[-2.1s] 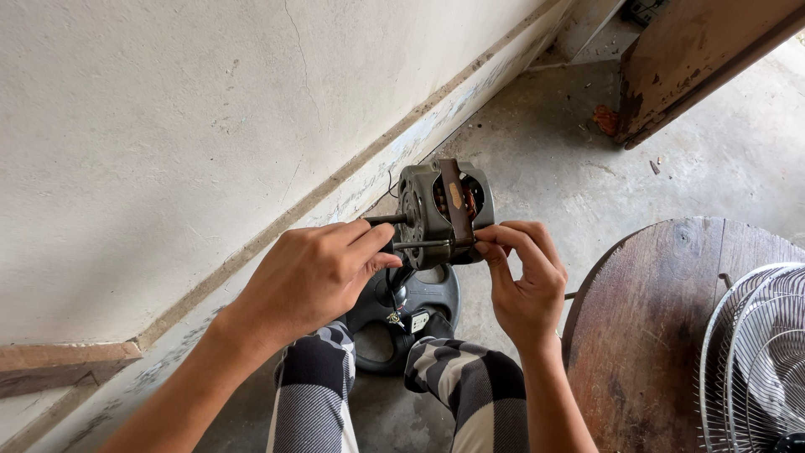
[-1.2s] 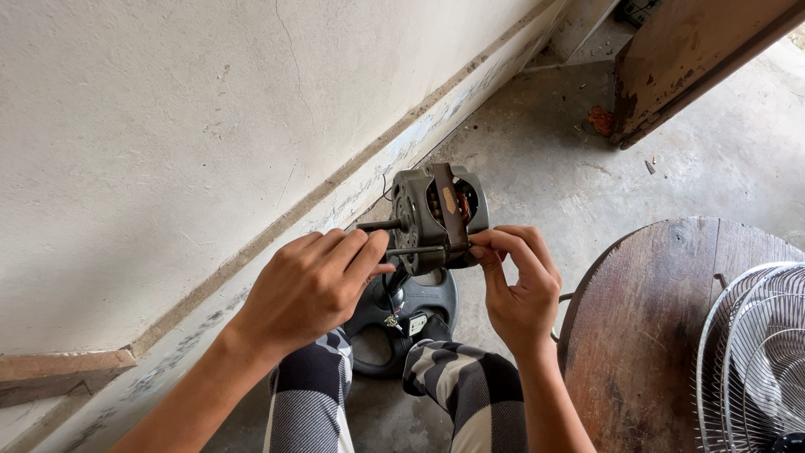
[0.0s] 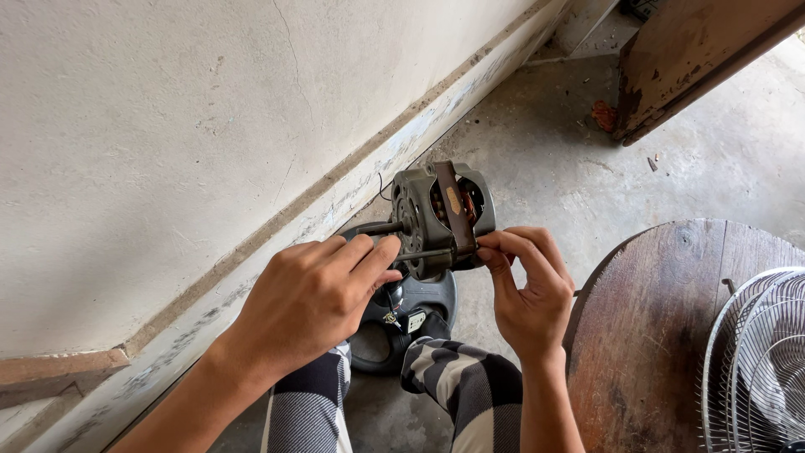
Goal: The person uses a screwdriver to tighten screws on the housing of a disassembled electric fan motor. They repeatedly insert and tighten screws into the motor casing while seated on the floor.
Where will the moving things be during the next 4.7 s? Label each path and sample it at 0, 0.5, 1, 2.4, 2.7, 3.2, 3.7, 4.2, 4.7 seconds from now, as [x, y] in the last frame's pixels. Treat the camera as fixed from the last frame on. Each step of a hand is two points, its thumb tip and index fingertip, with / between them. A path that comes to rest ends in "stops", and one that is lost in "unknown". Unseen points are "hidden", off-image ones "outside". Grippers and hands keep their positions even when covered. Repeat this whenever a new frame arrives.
black-handled screwdriver: [394, 258] [397, 261] [390, 259] [387, 258] [390, 258] [391, 300] [455, 448] outside outside
left hand: [392, 276]/[394, 246] [386, 275]/[394, 244] [369, 261]/[390, 239] [373, 271]/[384, 239] [360, 261]/[380, 240] [394, 320]/[391, 291] outside/[470, 419] outside outside
right hand: [481, 248]/[483, 235] [480, 250]/[484, 238] [476, 250]/[480, 236] [480, 250]/[484, 237] [481, 250]/[485, 237] [488, 296]/[492, 271] [508, 421]/[503, 393] outside outside

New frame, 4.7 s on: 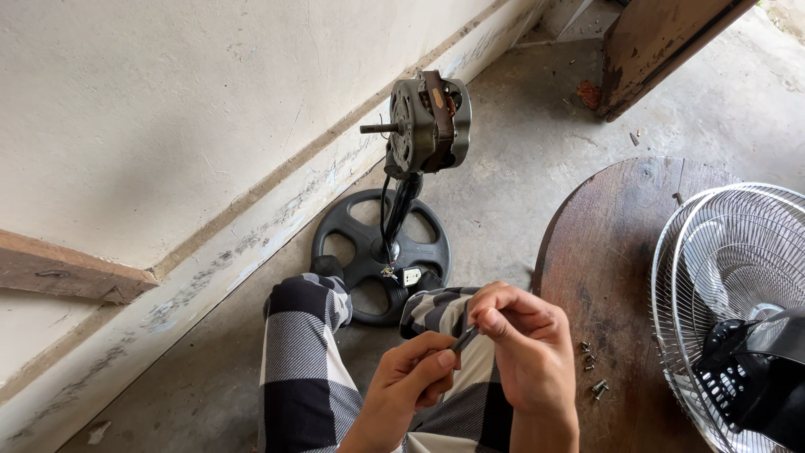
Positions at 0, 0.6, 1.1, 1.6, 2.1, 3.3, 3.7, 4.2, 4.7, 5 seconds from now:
black-handled screwdriver: [453, 350] [451, 353] [433, 333] [369, 258] [379, 156] [380, 149] [385, 154] [383, 151] [381, 148] [371, 146]
left hand: [445, 354]/[459, 361] [441, 357]/[453, 367] [426, 341]/[441, 346] [377, 258]/[383, 263] [383, 161]/[376, 163] [389, 162]/[378, 149] [388, 159]/[380, 164] [380, 153]/[386, 141] [389, 156]/[379, 125] [371, 162]/[360, 142]
right hand: [485, 311]/[478, 312] [465, 341]/[461, 332] [453, 316]/[448, 308] [456, 216]/[452, 207] [449, 154]/[452, 135] stops

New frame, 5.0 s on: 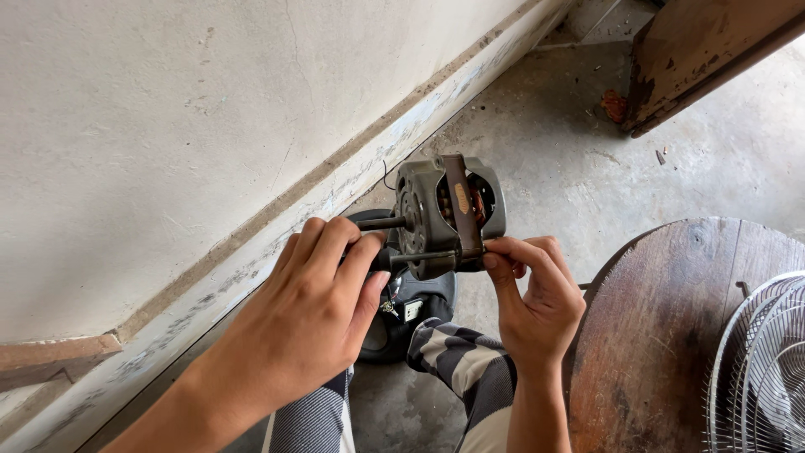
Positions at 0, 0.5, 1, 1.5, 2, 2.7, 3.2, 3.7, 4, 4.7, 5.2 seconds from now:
black-handled screwdriver: [386, 259] [382, 257] [387, 257] [393, 263] [389, 262] [377, 264] [380, 309] [433, 406] outside outside [600, 434]
left hand: [387, 287]/[372, 249] [379, 278]/[362, 286] [376, 283]/[378, 257] [378, 277]/[378, 247] [353, 257]/[371, 242] [377, 281]/[360, 256] [383, 326]/[369, 305] [434, 417]/[421, 383] outside outside [592, 444]/[585, 420]
right hand: [482, 257]/[491, 240] [480, 254]/[486, 239] [485, 249]/[490, 235] [489, 248]/[492, 234] [485, 251]/[490, 237] [484, 254]/[488, 235] [501, 274]/[500, 257] [541, 411]/[555, 383] outside outside outside

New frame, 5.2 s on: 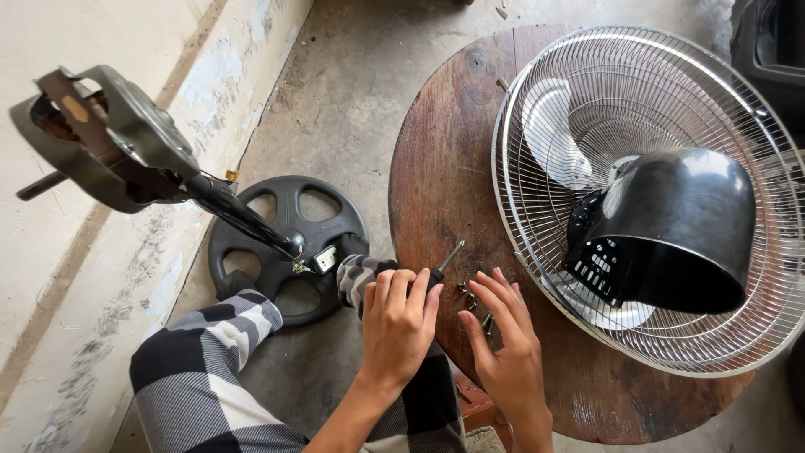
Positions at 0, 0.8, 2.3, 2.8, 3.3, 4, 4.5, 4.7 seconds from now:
long metal bolt: [489, 325] [489, 325] [489, 325] [489, 325] [489, 343] [379, 368] [265, 395] [238, 404]
left hand: [440, 289]/[426, 271] [447, 289]/[432, 267] [483, 344]/[476, 326] [477, 341]/[472, 324] [473, 345]/[470, 331] [393, 388]/[384, 375] [258, 403]/[261, 375] [228, 417]/[233, 383]
right hand: [465, 313]/[472, 283] [465, 309]/[475, 277] [489, 350]/[503, 318] [484, 347]/[494, 322] [485, 359]/[502, 334] [388, 408]/[394, 375] [290, 410]/[287, 371] [273, 408]/[267, 382]

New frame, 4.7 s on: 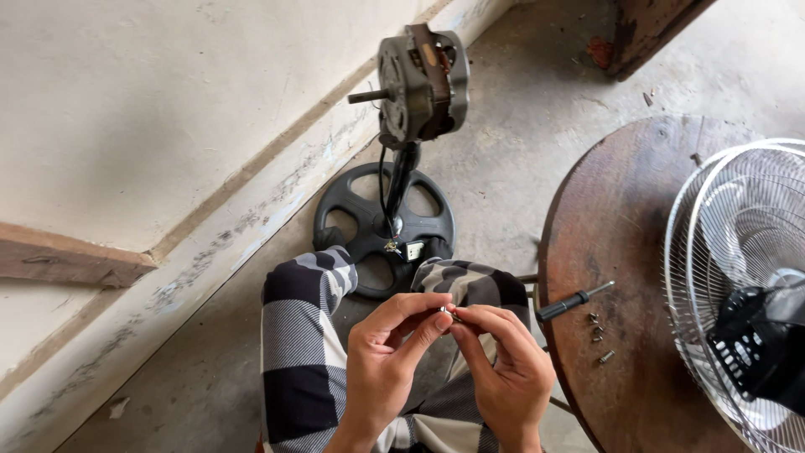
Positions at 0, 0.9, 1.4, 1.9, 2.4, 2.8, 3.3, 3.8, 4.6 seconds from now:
long metal bolt: [450, 313] [419, 314] [427, 317] [435, 321] stops
left hand: [447, 319]/[448, 296] [413, 323]/[408, 311] [420, 329]/[412, 311] [428, 332]/[425, 310] [429, 328]/[422, 312] [428, 327]/[424, 312] [431, 336]/[424, 317] [435, 339]/[426, 319] [436, 333]/[422, 324]
right hand: [457, 330]/[464, 308] [436, 327]/[440, 298] [449, 322]/[442, 309] [459, 328]/[454, 314] [451, 333]/[452, 314] [449, 335]/[451, 318] [455, 337]/[458, 320] [457, 337]/[458, 321] [451, 336]/[452, 320]

